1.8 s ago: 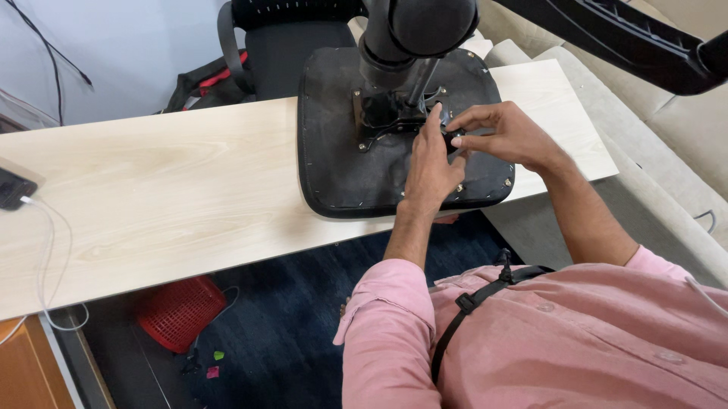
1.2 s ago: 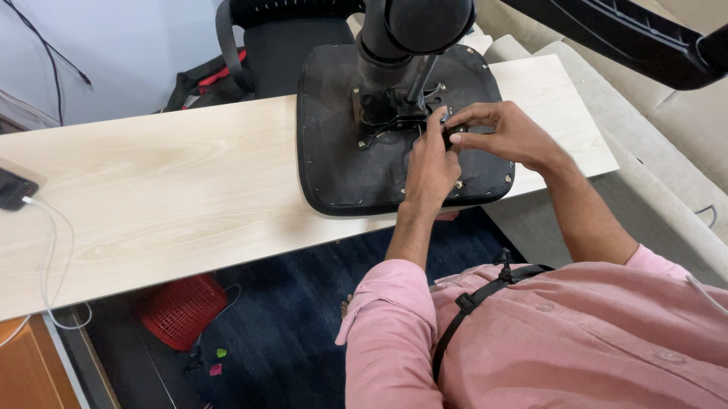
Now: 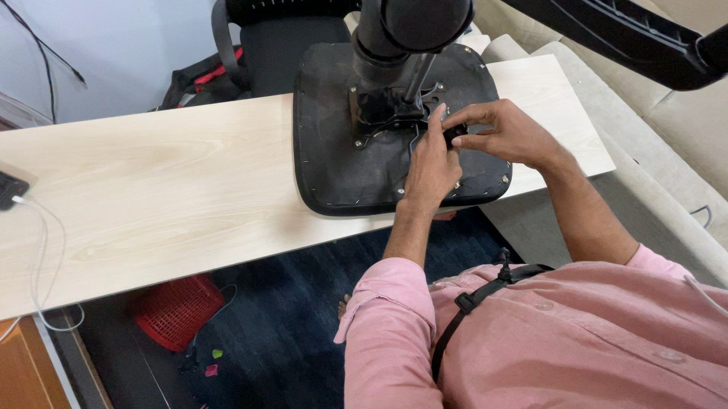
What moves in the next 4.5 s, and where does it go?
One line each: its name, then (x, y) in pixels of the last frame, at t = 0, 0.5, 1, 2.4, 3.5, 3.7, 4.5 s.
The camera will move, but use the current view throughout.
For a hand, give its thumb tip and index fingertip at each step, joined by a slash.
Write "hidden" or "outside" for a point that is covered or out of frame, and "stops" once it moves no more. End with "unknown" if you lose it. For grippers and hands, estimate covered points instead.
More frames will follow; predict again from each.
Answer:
left hand: (459, 151)/(439, 107) (463, 154)/(435, 110) (452, 152)/(438, 117) (467, 155)/(439, 108) (463, 152)/(440, 122) (460, 150)/(450, 129) (455, 153)/(441, 127)
right hand: (449, 146)/(442, 124) (456, 144)/(453, 128) (450, 146)/(448, 125) (454, 139)/(457, 127) (455, 141)/(458, 123) (454, 144)/(442, 125) (451, 148)/(444, 131)

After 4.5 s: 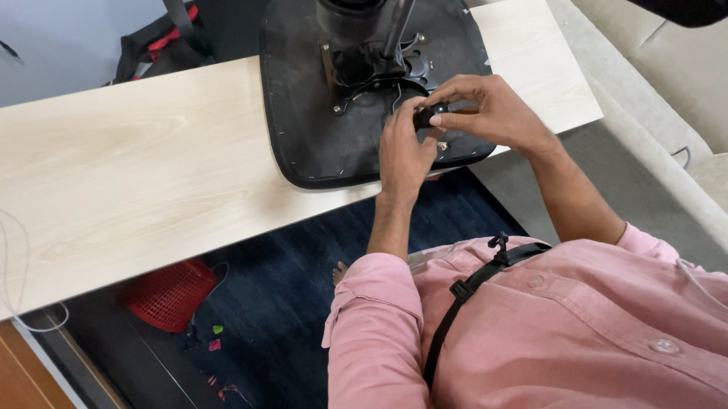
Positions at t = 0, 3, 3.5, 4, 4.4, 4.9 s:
black-handled screwdriver: (429, 115) (443, 122) (440, 121) (439, 117) (431, 116) (422, 112)
left hand: (441, 126)/(424, 98) (454, 134)/(438, 110) (452, 136)/(437, 111) (449, 128)/(436, 106) (445, 122)/(430, 97) (432, 122)/(411, 96)

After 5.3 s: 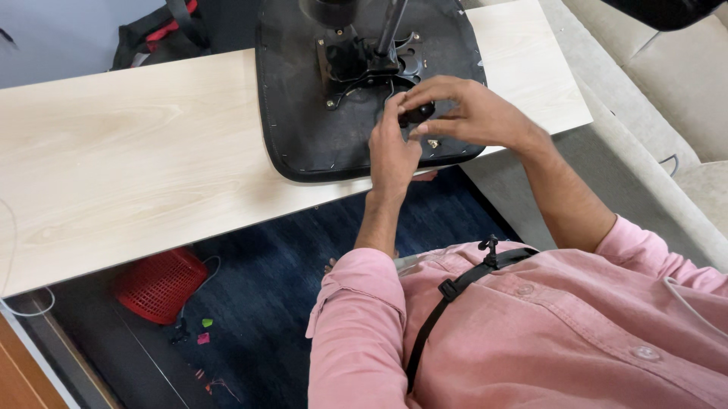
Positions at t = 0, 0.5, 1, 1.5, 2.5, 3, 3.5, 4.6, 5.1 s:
black-handled screwdriver: (416, 112) (420, 118) (407, 113) (418, 113) (418, 114) (422, 112) (425, 112) (423, 117) (435, 123)
left hand: (424, 126)/(406, 97) (424, 131)/(410, 97) (421, 125)/(406, 96) (425, 125)/(413, 98) (431, 125)/(415, 98) (432, 126)/(419, 101) (431, 128)/(419, 98) (440, 130)/(418, 96) (442, 134)/(428, 115)
right hand: (416, 130)/(405, 105) (415, 134)/(408, 110) (408, 120)/(407, 101) (416, 124)/(408, 103) (422, 121)/(418, 101) (422, 124)/(417, 101) (430, 131)/(419, 104) (427, 127)/(423, 108) (440, 126)/(435, 110)

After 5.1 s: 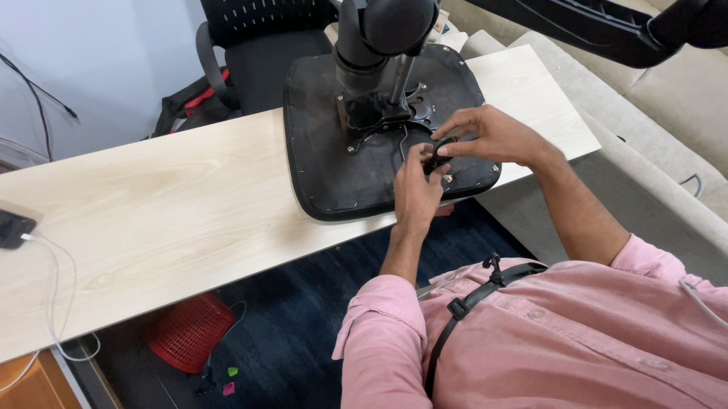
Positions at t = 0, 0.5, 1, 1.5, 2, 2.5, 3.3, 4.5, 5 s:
left hand: (446, 163)/(432, 148) (454, 166)/(436, 149) (457, 171)/(433, 142) (451, 169)/(432, 145) (447, 165)/(429, 149) (454, 167)/(434, 137) (455, 168)/(427, 132) (452, 165)/(424, 130) (444, 162)/(422, 127)
right hand: (443, 156)/(437, 143) (448, 170)/(437, 150) (444, 166)/(438, 148) (444, 160)/(441, 138) stops

